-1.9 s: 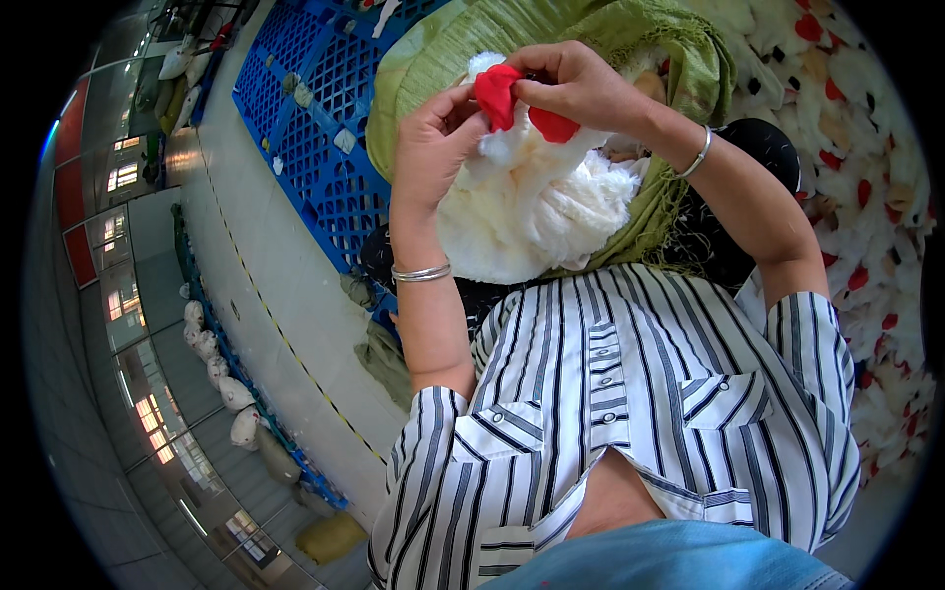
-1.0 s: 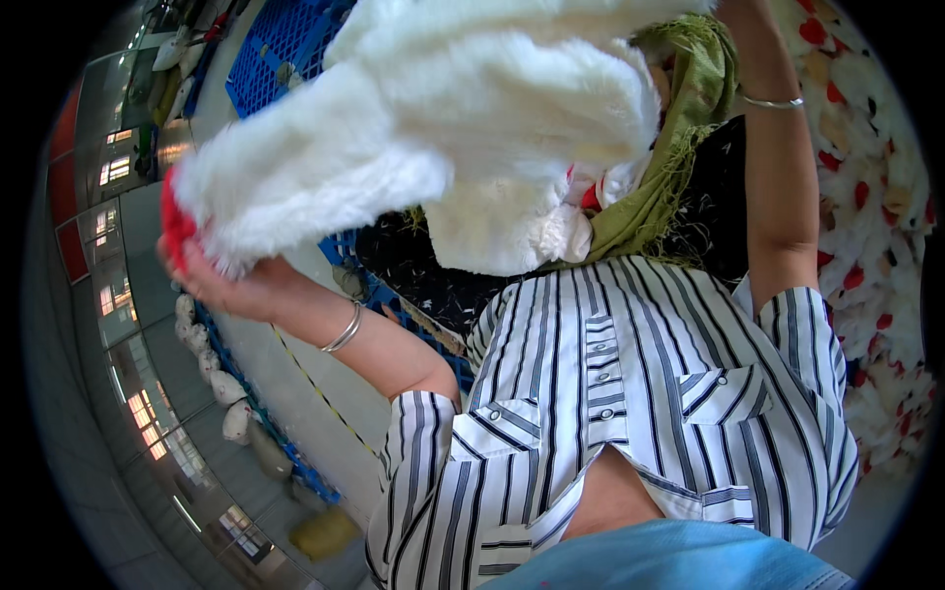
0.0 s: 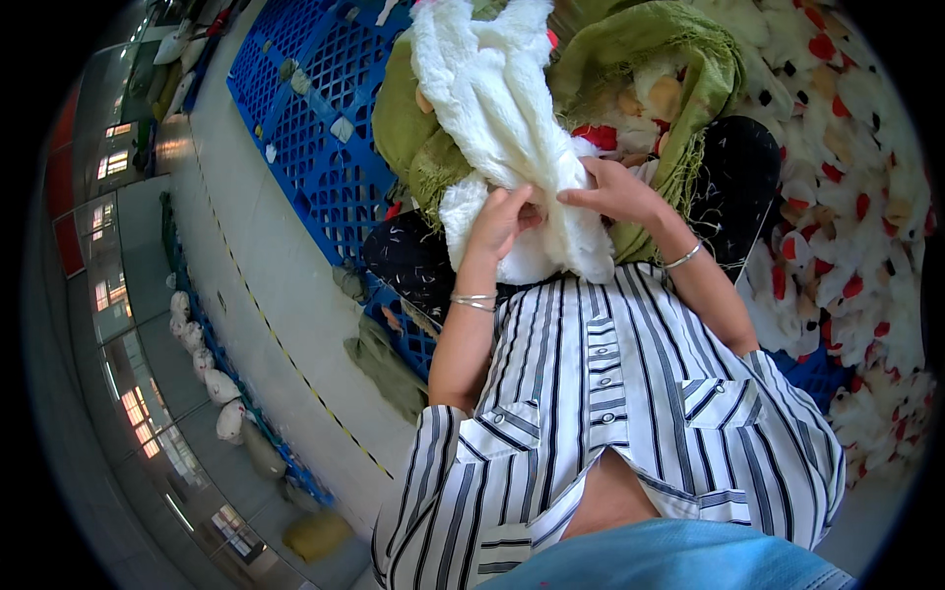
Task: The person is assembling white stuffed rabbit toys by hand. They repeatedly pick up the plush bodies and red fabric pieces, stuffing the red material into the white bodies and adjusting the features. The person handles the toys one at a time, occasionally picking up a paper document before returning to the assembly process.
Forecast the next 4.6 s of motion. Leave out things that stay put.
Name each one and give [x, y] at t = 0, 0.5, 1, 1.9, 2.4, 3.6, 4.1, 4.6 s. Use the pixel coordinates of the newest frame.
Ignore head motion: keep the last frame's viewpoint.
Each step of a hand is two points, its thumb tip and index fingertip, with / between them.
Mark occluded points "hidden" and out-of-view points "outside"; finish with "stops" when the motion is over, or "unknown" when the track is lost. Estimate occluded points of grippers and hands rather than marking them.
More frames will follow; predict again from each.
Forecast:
white plush toy skin with red paws: [509, 125] [517, 136] [514, 155] hidden hidden hidden hidden hidden
white plush toy skin with red paws: [465, 221] [465, 221] [465, 221] [528, 203] [521, 167] [442, 144] [436, 140] [477, 107]
left hand: [524, 183]/[533, 181] [494, 183]/[494, 170] [459, 192]/[481, 185] [527, 211]/[511, 181] [483, 180]/[474, 148] [403, 85]/[413, 76] [434, 156]/[416, 152] [521, 120]/[530, 105]
right hand: [564, 198]/[569, 179] [596, 152]/[589, 146] [598, 148]/[603, 163] [663, 38]/[643, 38] [605, 142]/[586, 138] [570, 158]/[569, 162] [568, 175]/[566, 178] [559, 211]/[561, 213]

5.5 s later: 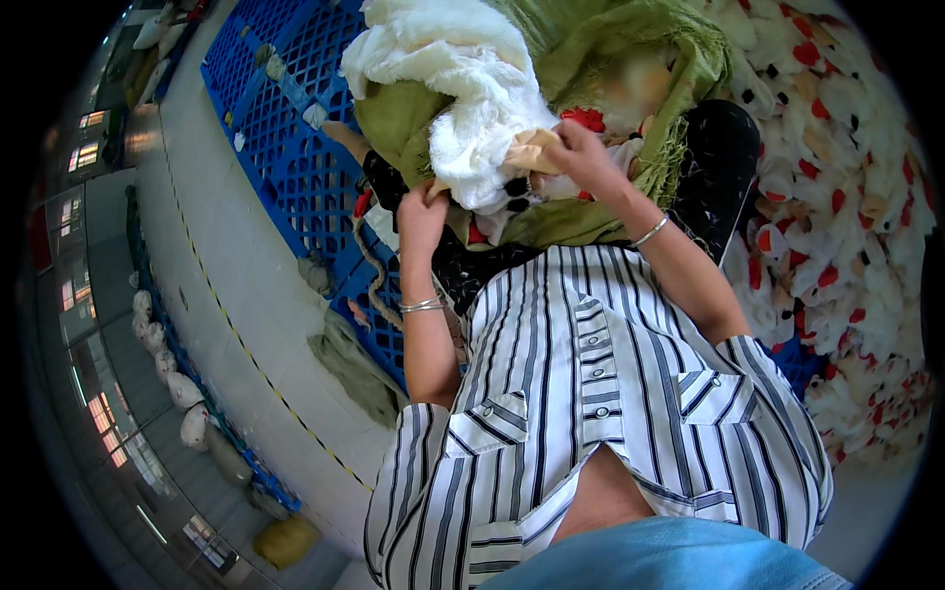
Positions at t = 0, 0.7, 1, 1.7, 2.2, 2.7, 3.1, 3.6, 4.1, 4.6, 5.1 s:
white plush toy skin with red paws: [470, 96] [572, 142] [541, 139] [532, 145] [524, 150] [512, 148] [512, 138] [515, 127] [533, 149] [541, 159] [557, 156]
left hand: [440, 196]/[437, 183] [335, 234]/[310, 214] [381, 148]/[388, 136] [449, 103]/[432, 87] [499, 112]/[502, 112] [448, 113]/[466, 109] [456, 113]/[479, 102] [473, 106]/[478, 97] [512, 140]/[521, 123] [376, 224]/[382, 225] [440, 276]/[443, 282]
right hand: [546, 146]/[546, 141] [720, 31]/[703, 18] [664, 31]/[646, 31] [563, 28]/[548, 31] [516, 105]/[510, 118] [560, 90]/[558, 87] [537, 158]/[536, 132] [545, 150]/[556, 181] [550, 87]/[533, 103] [549, 118]/[542, 128] [543, 178]/[544, 174]

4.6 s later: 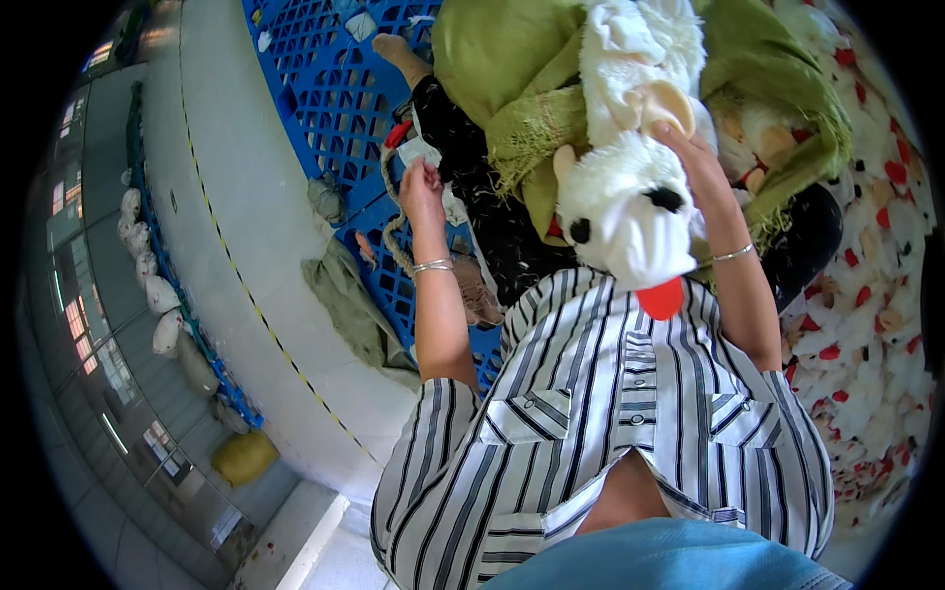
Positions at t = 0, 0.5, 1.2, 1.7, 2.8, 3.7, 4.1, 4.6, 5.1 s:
white plush toy skin with red paws: [635, 155] [648, 156] [650, 153] [657, 157] [641, 170] [657, 137] [671, 146] [663, 140] [658, 138]
white sticker backing sheet: [421, 155] hidden hidden outside [746, 102] [750, 136] [774, 225] [782, 224] [784, 222]
left hand: [422, 162]/[429, 164] [468, 226]/[470, 232] [442, 204]/[441, 205] [626, 85]/[627, 40] [639, 175]/[658, 158] [712, 186]/[715, 198] [755, 240]/[759, 221] [754, 238]/[769, 200] [753, 239]/[768, 194]
right hand: [659, 121]/[642, 124] [632, 175]/[628, 168] [626, 185]/[616, 187] [612, 253]/[610, 262] [720, 154]/[713, 146] [775, 102]/[778, 100] [799, 200]/[804, 200] [770, 230]/[791, 220] [765, 231]/[773, 220]

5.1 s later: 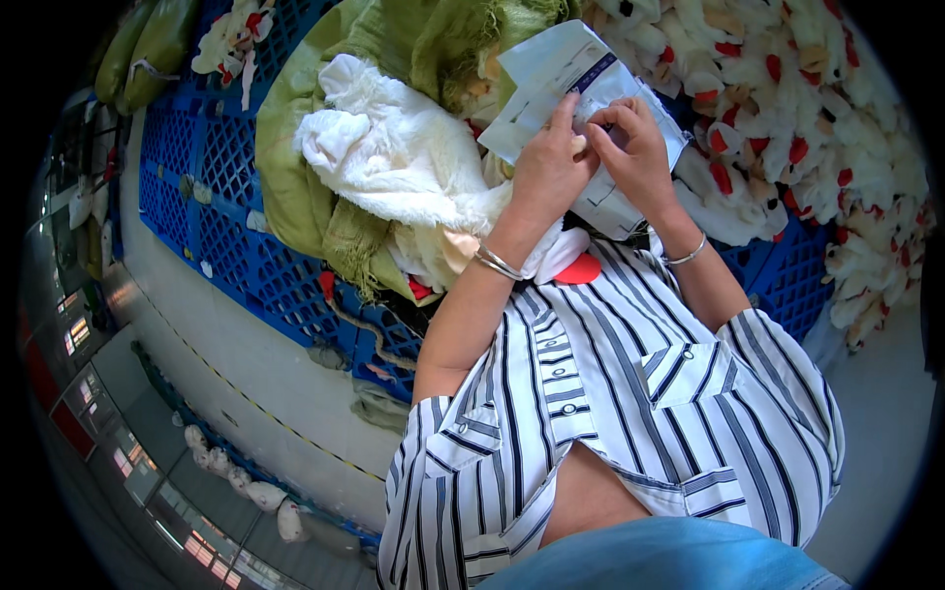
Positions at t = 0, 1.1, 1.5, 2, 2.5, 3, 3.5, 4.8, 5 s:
white plush toy skin with red paws: [425, 170] [423, 173] [424, 178] [417, 180] [408, 192] [402, 190] [404, 189] [411, 212] [411, 212]
white sticker backing sheet: [579, 115] [573, 124] [576, 128] [557, 138] [557, 138] [557, 138] [557, 138] [285, 252] [350, 333]
small blue and white sticker: hidden [605, 122] [621, 99] [579, 140] [511, 173] [480, 180] [463, 188] [489, 186] [489, 186]
left hand: [595, 149]/[569, 96] [593, 154]/[568, 104] [588, 163]/[560, 115] [501, 166]/[515, 183] [487, 172]/[507, 192] [473, 169]/[487, 163] [430, 165]/[467, 174] [303, 286]/[305, 262] [372, 343]/[374, 334]
right hand: [596, 132]/[594, 114] [602, 105]/[607, 100] [622, 78]/[620, 85] [577, 122]/[576, 128] [502, 162]/[511, 160] [483, 177]/[492, 181] [475, 203]/[477, 202] [431, 77]/[420, 78] [501, 164]/[494, 146]

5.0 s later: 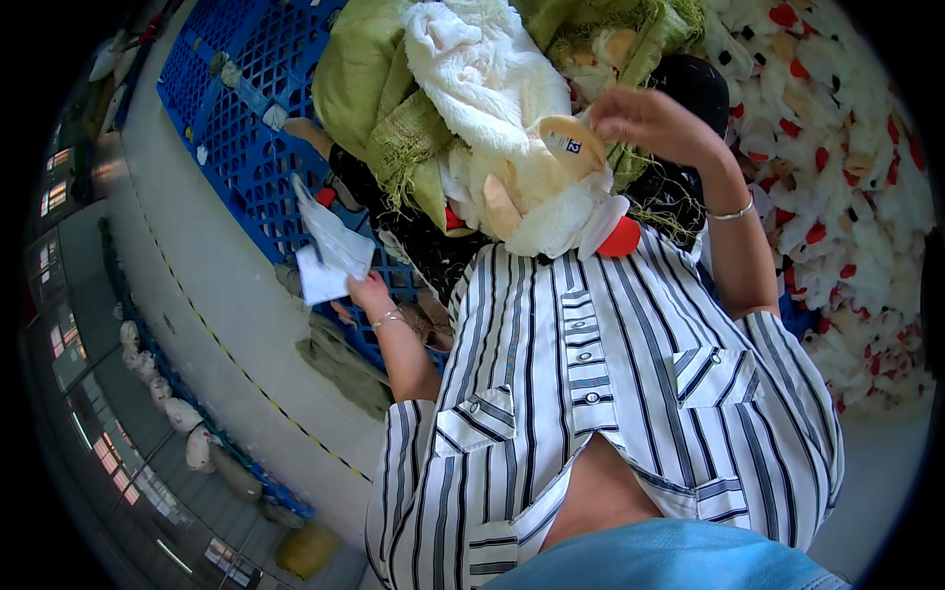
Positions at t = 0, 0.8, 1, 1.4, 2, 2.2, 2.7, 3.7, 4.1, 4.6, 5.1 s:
white plush toy skin with red paws: [509, 125] [497, 121] [494, 131] [319, 255] [272, 126] [283, 113] [428, 51] [503, 38] [525, 95] [422, 281] hidden
white sticker backing sheet: [331, 248] [364, 269] stops
small blue and white sticker: [571, 145] [521, 78] [511, 87] hidden hidden hidden hidden hidden hidden hidden hidden
left hand: [347, 268]/[351, 260] [500, 207]/[491, 164] [461, 222]/[454, 183] [194, 265]/[188, 232] [118, 219]/[130, 149] [127, 194]/[145, 126] [242, 80]/[257, 65] [506, 99]/[479, 61] [525, 94]/[527, 84] [402, 278]/[410, 239] unknown
right hand: [601, 130]/[594, 113] [542, 105]/[530, 106] [559, 95]/[547, 101] [523, 90]/[520, 102] [496, 119]/[470, 95] [477, 76]/[453, 68] outside [527, 78]/[526, 77] [497, 214]/[487, 206] [519, 230]/[507, 234] [489, 21]/[497, 37]

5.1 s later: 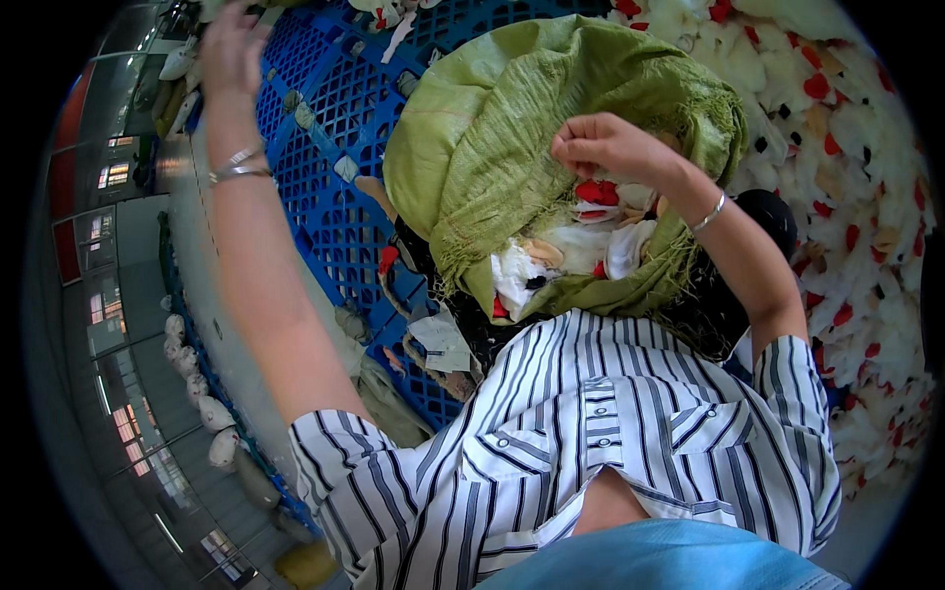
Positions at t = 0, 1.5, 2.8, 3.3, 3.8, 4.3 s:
white plush toy skin with red paws: hidden hidden [492, 175] [511, 179] [522, 166] [529, 186]
left hand: [242, 21]/[249, 11] [600, 195]/[592, 174] [424, 172]/[443, 142] [335, 174]/[359, 162] [368, 185]/[365, 161] [404, 195]/[396, 187]
right hand: [555, 151]/[560, 162] [578, 98]/[576, 99] [526, 191]/[491, 118] [585, 33]/[573, 58] [586, 36]/[572, 52] [552, 68]/[544, 90]

